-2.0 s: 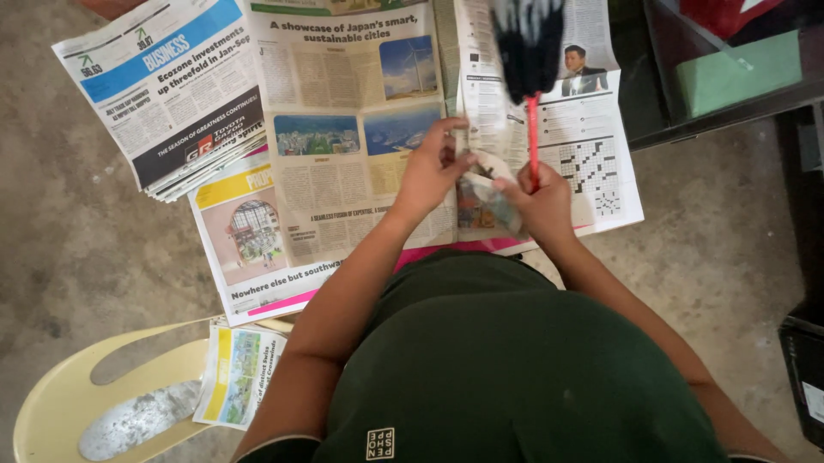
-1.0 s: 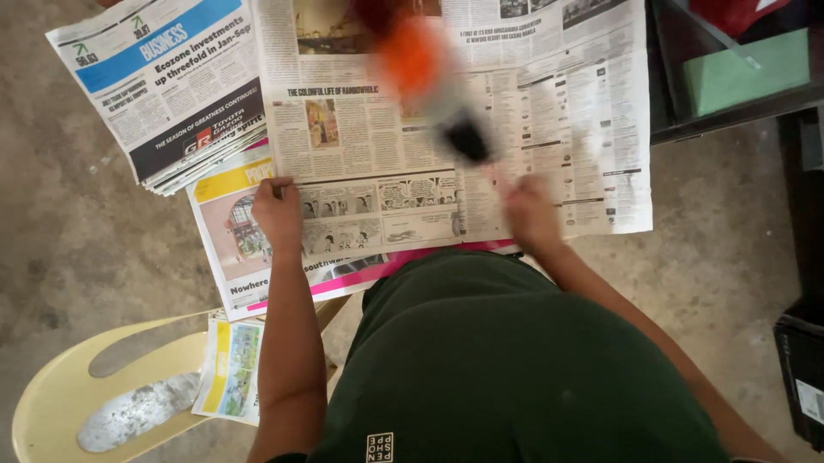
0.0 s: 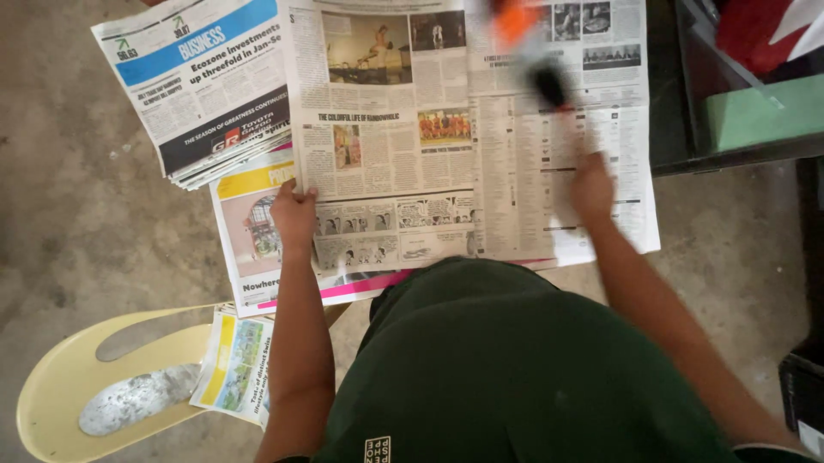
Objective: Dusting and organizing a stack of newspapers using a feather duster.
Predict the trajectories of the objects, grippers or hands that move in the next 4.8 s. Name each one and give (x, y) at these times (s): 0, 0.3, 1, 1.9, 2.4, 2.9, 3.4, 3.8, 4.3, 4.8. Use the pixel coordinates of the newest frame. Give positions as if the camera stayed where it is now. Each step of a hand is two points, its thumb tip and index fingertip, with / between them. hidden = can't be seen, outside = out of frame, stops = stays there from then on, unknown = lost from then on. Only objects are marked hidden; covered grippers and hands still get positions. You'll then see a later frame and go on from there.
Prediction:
multicolored feather duster: (528, 45) (626, 50) (674, 106) (461, 68) (584, 65) (434, 159) (475, 69) (621, 50) (600, 104) (627, 82)
Property newspaper with woman's photo: (470, 135) (468, 133) (466, 138) (468, 138) (470, 137) (474, 138) (478, 136) (473, 134) (437, 133) (506, 153)
left hand: (315, 190)/(296, 179) (306, 180)/(300, 193) (294, 169)/(276, 160) (460, 160)/(445, 126) (323, 170)/(316, 173) (320, 185)/(321, 194) (335, 181)/(321, 176) (321, 181)/(308, 179) (267, 151)/(253, 139) (461, 148)/(462, 108)
right hand: (582, 168)/(588, 159) (620, 177)/(631, 152) (659, 217)/(671, 220) (486, 208)/(513, 207) (573, 189)/(563, 196) (548, 238)/(541, 227) (529, 200)/(529, 201) (620, 157)/(622, 142) (611, 249)/(614, 226) (578, 215)/(592, 223)

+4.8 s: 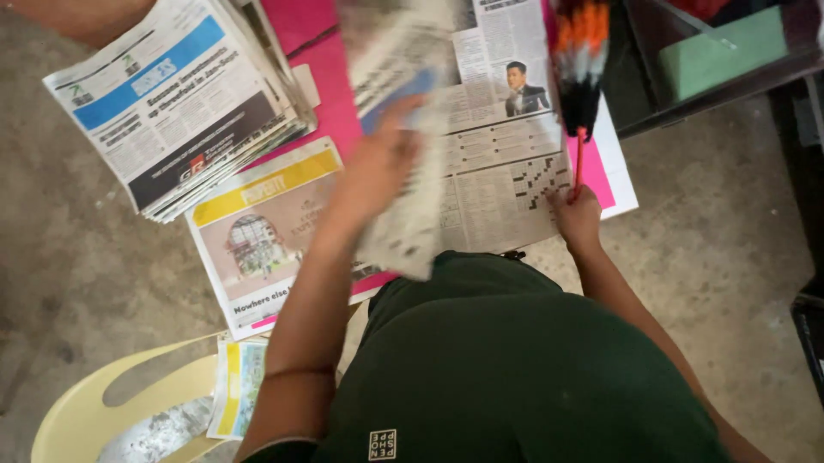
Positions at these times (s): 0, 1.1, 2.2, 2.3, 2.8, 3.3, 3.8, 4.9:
multicolored feather duster: (581, 58) (593, 66) (391, 132) (381, 143) (400, 122) outside (421, 137) (329, 82)
Property newspaper with woman's photo: (470, 141) (475, 109) (444, 88) (425, 88) (436, 108) (404, 76) (445, 148) (305, 216)
left hand: (419, 141)/(415, 102) (403, 112)/(401, 109) (399, 175)/(390, 185) (392, 180)/(388, 190) (393, 185)/(377, 182) (319, 197)/(322, 180) (418, 242)/(431, 227) (241, 281)/(220, 281)
right hand: (552, 194)/(567, 200) (535, 203)/(549, 201) (508, 233)/(492, 202) (505, 224)/(485, 197) (524, 191)/(518, 187) (569, 128)/(568, 98) (547, 205)/(538, 198) (399, 211)/(399, 217)

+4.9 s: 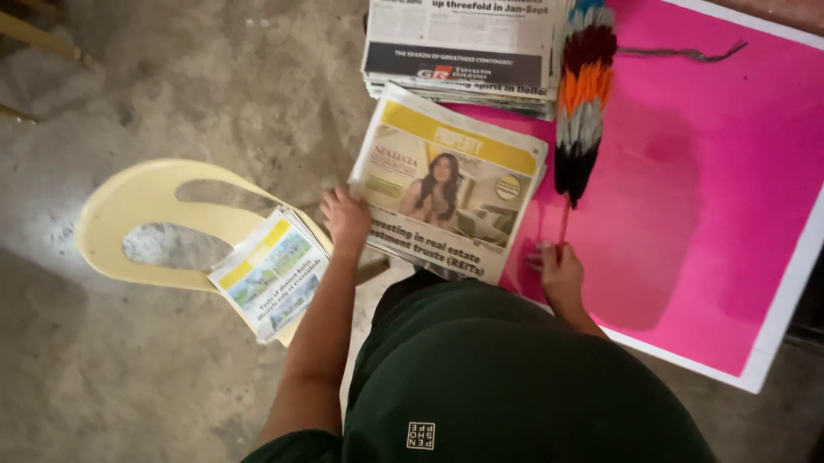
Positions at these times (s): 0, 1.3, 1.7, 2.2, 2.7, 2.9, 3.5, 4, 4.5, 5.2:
multicolored feather duster: (586, 100) (490, 29) (419, 80) (348, 143) (385, 152) (499, 147) (751, 185) (801, 192) outside (676, 188)
Property newspaper with woman's photo: (447, 184) (369, 206) (334, 244) (319, 250) (296, 305) (293, 295) stops
Business newspaper with blue banner: (461, 45) (461, 45) (461, 45) (461, 45) (461, 45) (461, 45) (461, 45) (525, 19) (779, 137) (712, 233)
left hand: (360, 199)/(342, 185) (298, 309)/(279, 298) (281, 337)/(270, 330) (277, 344)/(240, 339) (281, 336)/(248, 318) (332, 302)/(311, 274) (481, 171)/(488, 143) (485, 99)/(491, 77) (590, 186)/(612, 176) (556, 239)/(538, 198)
right hand: (548, 245)/(540, 249) (463, 232)/(480, 221) (438, 253)/(462, 253) (411, 260)/(423, 249) (414, 294)/(427, 296) (472, 298)/(488, 310) (626, 316)/(634, 332) (639, 310)/(640, 326) (693, 320)/(685, 318) (688, 337)/(693, 319)

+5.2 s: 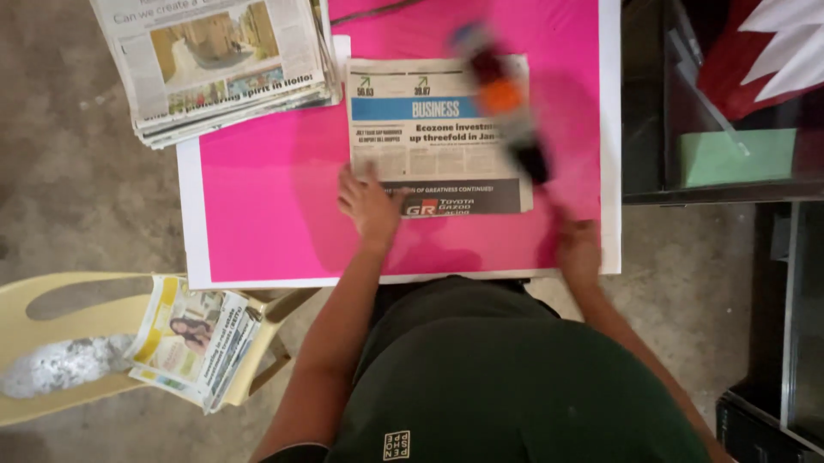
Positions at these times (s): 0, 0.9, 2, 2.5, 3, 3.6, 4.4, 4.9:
multicolored feather duster: (505, 105) (581, 114) (516, 118) (621, 101) (493, 79) (631, 92) (634, 112) (550, 88)
Business newspaper with blue banner: (438, 138) (478, 170) (457, 146) (531, 177) (497, 178) (484, 139) (458, 145) (416, 126)
left hand: (407, 193)/(374, 161) (395, 206)/(402, 199) (378, 154)/(374, 154) (481, 236)/(475, 229) (425, 141)/(403, 119) (357, 157)/(347, 139) (336, 174)/(310, 155) (290, 76)/(293, 95)
right hand: (566, 234)/(564, 217) (567, 241)/(577, 225) (544, 249)/(549, 234) (511, 190)/(534, 213) (466, 230)/(503, 230) (605, 193)/(620, 196) (617, 247)/(624, 216) (556, 220)/(558, 214)

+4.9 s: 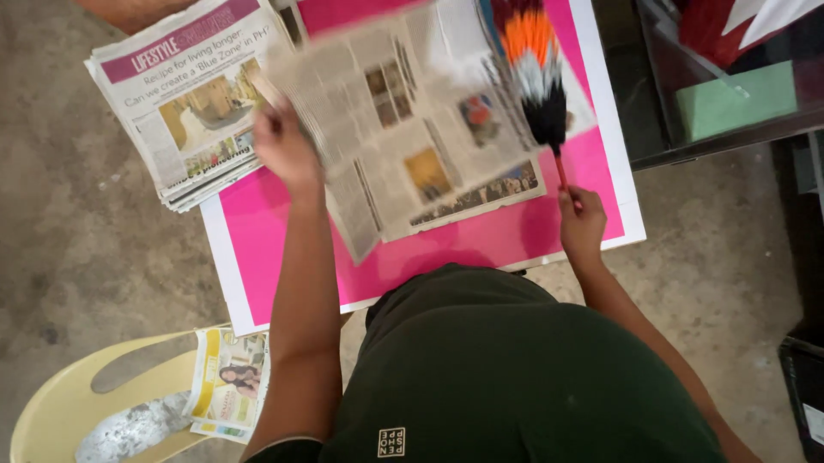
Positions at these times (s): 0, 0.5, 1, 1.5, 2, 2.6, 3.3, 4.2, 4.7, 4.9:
multicolored feather duster: (534, 64) (680, 47) (641, 66) (621, 60) (714, 49) (657, 39) (520, 61) (573, 33) (430, 96) (444, 103)
Business newspaper with blue banner: (406, 122) (505, 149) (498, 161) (530, 150) (503, 175) (469, 124) (492, 140) (475, 124) (491, 117) (491, 120)
left hand: (283, 100)/(288, 117) (517, 265)/(527, 258) (507, 264)/(505, 258) (542, 237)/(536, 176) (410, 126)/(420, 122) (301, 195)/(306, 192) (324, 168)/(313, 157) (336, 184)/(334, 189) (344, 195)/(337, 207) (341, 194)/(340, 206)
right hand: (564, 192)/(566, 187) (589, 192)/(584, 202) (545, 222)/(579, 221) (537, 217)/(560, 206) (575, 181)/(612, 189) (628, 158)/(637, 163) (535, 208)/(534, 191) (561, 168)/(570, 140) (548, 144)/(541, 130) (564, 176)/(553, 145)

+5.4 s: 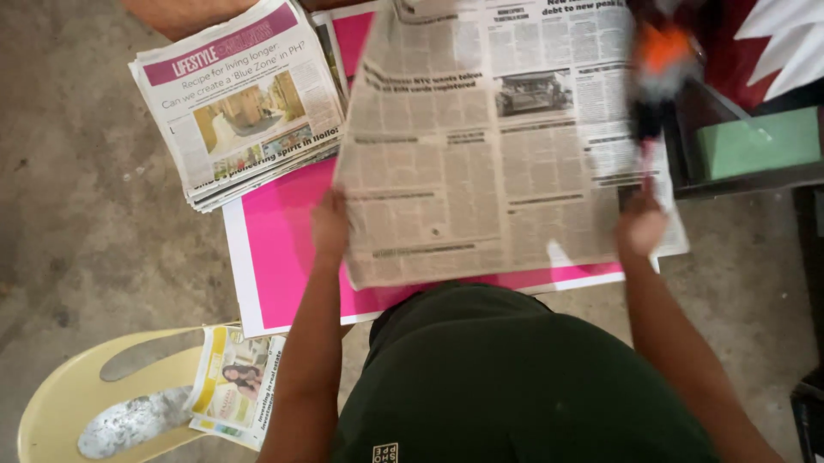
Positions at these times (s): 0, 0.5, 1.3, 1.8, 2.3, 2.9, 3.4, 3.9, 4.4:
multicolored feather duster: (659, 71) (609, 112) hidden hidden hidden (615, 93) (475, 89) (497, 81) (458, 149)
Business newspaper with blue banner: (496, 141) (429, 130) (498, 145) (490, 137) (488, 126) (336, 123) (316, 238) (322, 221) (310, 236)
left hand: (341, 191)/(340, 201) (251, 163)/(255, 176) (508, 156)/(513, 140) (419, 141)/(391, 117) (428, 137)/(424, 111) (225, 179)/(212, 172) (254, 299)/(244, 306) (254, 274)/(244, 266) (335, 215)/(335, 196)
right hand: (631, 200)/(638, 192) (633, 254)/(635, 237) (544, 267)/(540, 256) (543, 278)/(529, 265) (558, 270)/(547, 253) (591, 231)/(597, 209) (523, 217)/(522, 195) (534, 219)/(534, 194) (544, 254)/(541, 236)

